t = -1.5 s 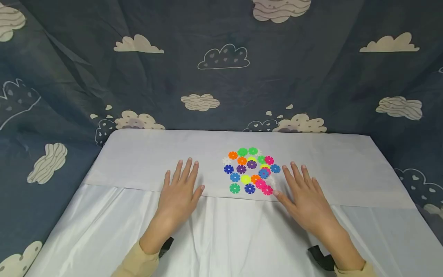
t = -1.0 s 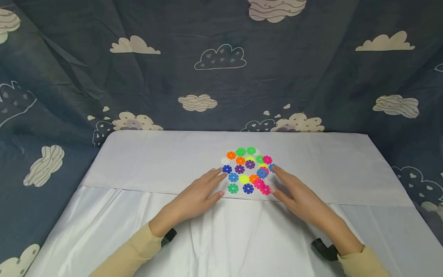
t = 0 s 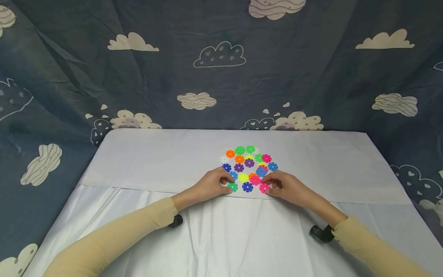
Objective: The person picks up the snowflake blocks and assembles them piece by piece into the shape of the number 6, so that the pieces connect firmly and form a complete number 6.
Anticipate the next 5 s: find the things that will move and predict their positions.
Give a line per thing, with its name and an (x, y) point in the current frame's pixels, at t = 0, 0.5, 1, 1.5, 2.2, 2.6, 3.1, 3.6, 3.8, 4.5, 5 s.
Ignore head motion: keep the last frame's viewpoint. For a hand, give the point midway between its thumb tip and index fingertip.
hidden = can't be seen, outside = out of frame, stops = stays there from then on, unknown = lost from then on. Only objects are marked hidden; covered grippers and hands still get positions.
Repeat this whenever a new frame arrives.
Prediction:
green snowflake block: (233, 187) (232, 185) (227, 175) (218, 173) (216, 182) (223, 189) (227, 194) (230, 196) (230, 194) (230, 198) (230, 199)
pink snowflake block: (264, 188) (266, 187) (266, 186) (263, 182) (255, 189) (251, 190) (244, 191) (242, 192) (242, 192) (240, 197) (239, 197)
left hand: (240, 186) (240, 185) (232, 178) (223, 175) (221, 184) (228, 189) (233, 194) (235, 195) (236, 195) (237, 199) (238, 199)
right hand: (270, 187) (270, 188) (272, 186) (269, 181) (260, 187) (256, 188) (251, 192) (251, 192) (251, 193) (248, 197) (246, 199)

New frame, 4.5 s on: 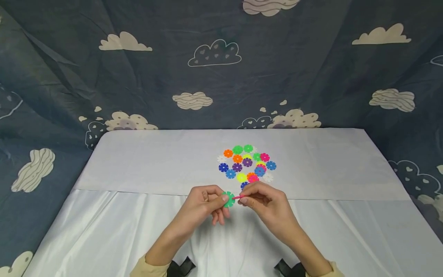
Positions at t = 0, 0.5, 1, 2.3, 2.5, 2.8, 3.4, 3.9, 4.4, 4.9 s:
green snowflake block: (228, 199) (228, 200) (225, 200) (221, 194) (221, 195) (220, 194) (221, 194) (222, 195) (226, 199) (225, 200)
pink snowflake block: (238, 198) (237, 199) (234, 198) (230, 191) (230, 191) (229, 191) (230, 190) (232, 192) (235, 196) (236, 198)
white snowflake block: (269, 177) (269, 177) (269, 177) (268, 176) (268, 176) (268, 178) (270, 184) (259, 188) (247, 194) (245, 198)
right hand: (246, 198) (245, 200) (242, 197) (272, 176) (273, 177) (273, 177) (276, 181) (263, 184) (254, 189) (250, 193)

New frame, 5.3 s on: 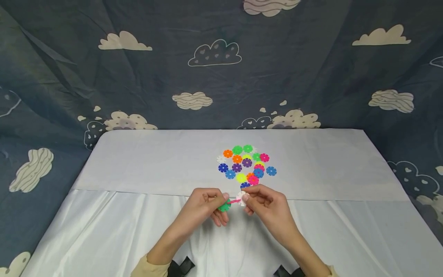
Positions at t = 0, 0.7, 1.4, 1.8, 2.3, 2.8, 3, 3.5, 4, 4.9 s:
green snowflake block: (224, 205) (220, 220) (213, 211) (210, 210) (210, 211) (212, 212) (212, 212) (214, 215) (216, 217) (220, 220)
pink snowflake block: (235, 202) (226, 214) hidden hidden (216, 202) (217, 202) (216, 202) (219, 206) (221, 207) (222, 208)
white snowflake block: (242, 199) (233, 204) (225, 199) (222, 195) (222, 194) (222, 193) (222, 193) (225, 196) (228, 198) (224, 198)
light blue snowflake block: (259, 173) (259, 173) (259, 173) (257, 173) (258, 176) (261, 181) (257, 184) (245, 191) (236, 195) (231, 191)
left hand: (235, 202) (239, 204) (233, 196) (229, 192) (229, 190) (229, 190) (228, 190) (231, 194) stops
right hand: (248, 193) (240, 198) (264, 174) (263, 171) (263, 175) (266, 178) (265, 182) (252, 189) (244, 196) (254, 186)

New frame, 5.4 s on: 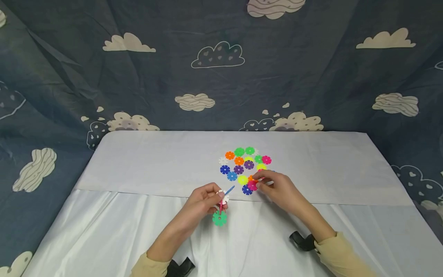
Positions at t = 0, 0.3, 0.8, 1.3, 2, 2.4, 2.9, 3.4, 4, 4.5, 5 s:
green snowflake block: (220, 218) (220, 219) (221, 219) (221, 219) (221, 222) (220, 226) (219, 225) (220, 225) (226, 235) (223, 236) (221, 231)
pink snowflake block: (221, 208) (221, 208) (222, 208) (222, 208) (223, 211) (224, 217) (222, 216) (224, 217) (227, 225) (222, 227) (219, 222)
white snowflake block: (223, 198) (223, 199) (224, 199) (224, 199) (227, 201) (229, 207) (226, 207) (227, 207) (228, 215) (221, 216) (217, 211)
light blue snowflake block: (230, 190) (230, 191) (230, 191) (230, 191) (233, 195) (235, 203) (235, 202) (235, 202) (232, 207) (226, 207) (221, 203)
pink snowflake block: (253, 185) (252, 185) (255, 184) (258, 186) (251, 192) (246, 198) (244, 197) (243, 198) (238, 198) (232, 198) (225, 193)
left hand: (231, 196) (231, 196) (232, 197) (231, 197) (234, 200) (236, 205) (235, 205) (236, 205) (241, 199) (237, 200) (231, 193)
right hand: (261, 183) (258, 185) (258, 186) (263, 184) (258, 188) (252, 191) (249, 193) (248, 193) (244, 194) (250, 189) (262, 181)

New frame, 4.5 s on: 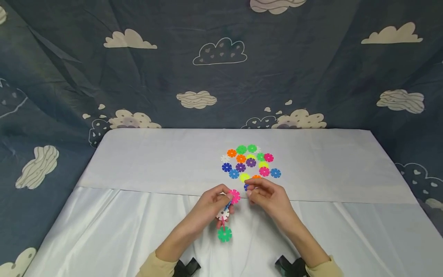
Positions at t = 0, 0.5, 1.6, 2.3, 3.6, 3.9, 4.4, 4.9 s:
green snowflake block: (225, 234) (223, 229) (228, 229) (229, 235) (232, 241) (229, 239) stops
pink snowflake block: (234, 196) (227, 191) (227, 190) (231, 193) (231, 199) (229, 197) (227, 197) (225, 195)
orange snowflake block: (257, 178) (257, 180) (258, 190) (248, 191) (240, 195) (237, 193) (235, 192) (233, 191)
left hand: (239, 198) (233, 191) (232, 190) (237, 194) (238, 200) (235, 199) (233, 197) (232, 195)
right hand: (252, 187) (265, 179) (264, 189) (254, 192) (251, 192) (271, 181) (283, 172) (282, 173)

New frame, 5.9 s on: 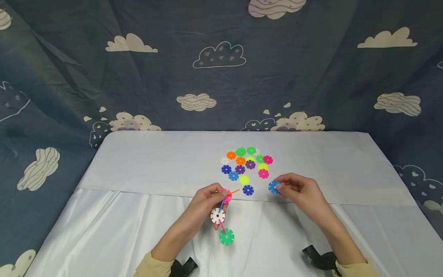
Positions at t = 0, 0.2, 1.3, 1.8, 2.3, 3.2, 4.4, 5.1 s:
green snowflake block: (226, 237) (226, 236) (221, 243) (229, 243) (236, 246) (240, 232) (251, 236) (247, 249)
pink snowflake block: (222, 227) (222, 227) (219, 232) (224, 233) (229, 239) (232, 229) (241, 234) (237, 244)
white snowflake block: (217, 215) (217, 215) (216, 221) (221, 221) (221, 230) (224, 225) (231, 230) (228, 238)
light blue snowflake block: (221, 205) (221, 205) (221, 212) (224, 212) (222, 221) (221, 216) (226, 222) (225, 228)
pink snowflake block: (226, 196) (226, 196) (228, 204) (229, 202) (226, 212) (219, 208) (221, 210) (222, 216)
orange snowflake block: (234, 192) (235, 193) (237, 200) (237, 199) (232, 199) (223, 199) (224, 200) (227, 206)
light blue snowflake block: (275, 187) (268, 188) (247, 199) (245, 196) (237, 195) (226, 188) (227, 191) (232, 197)
right hand: (281, 182) (275, 184) (252, 195) (251, 191) (248, 191) (257, 188) (256, 193) (250, 193)

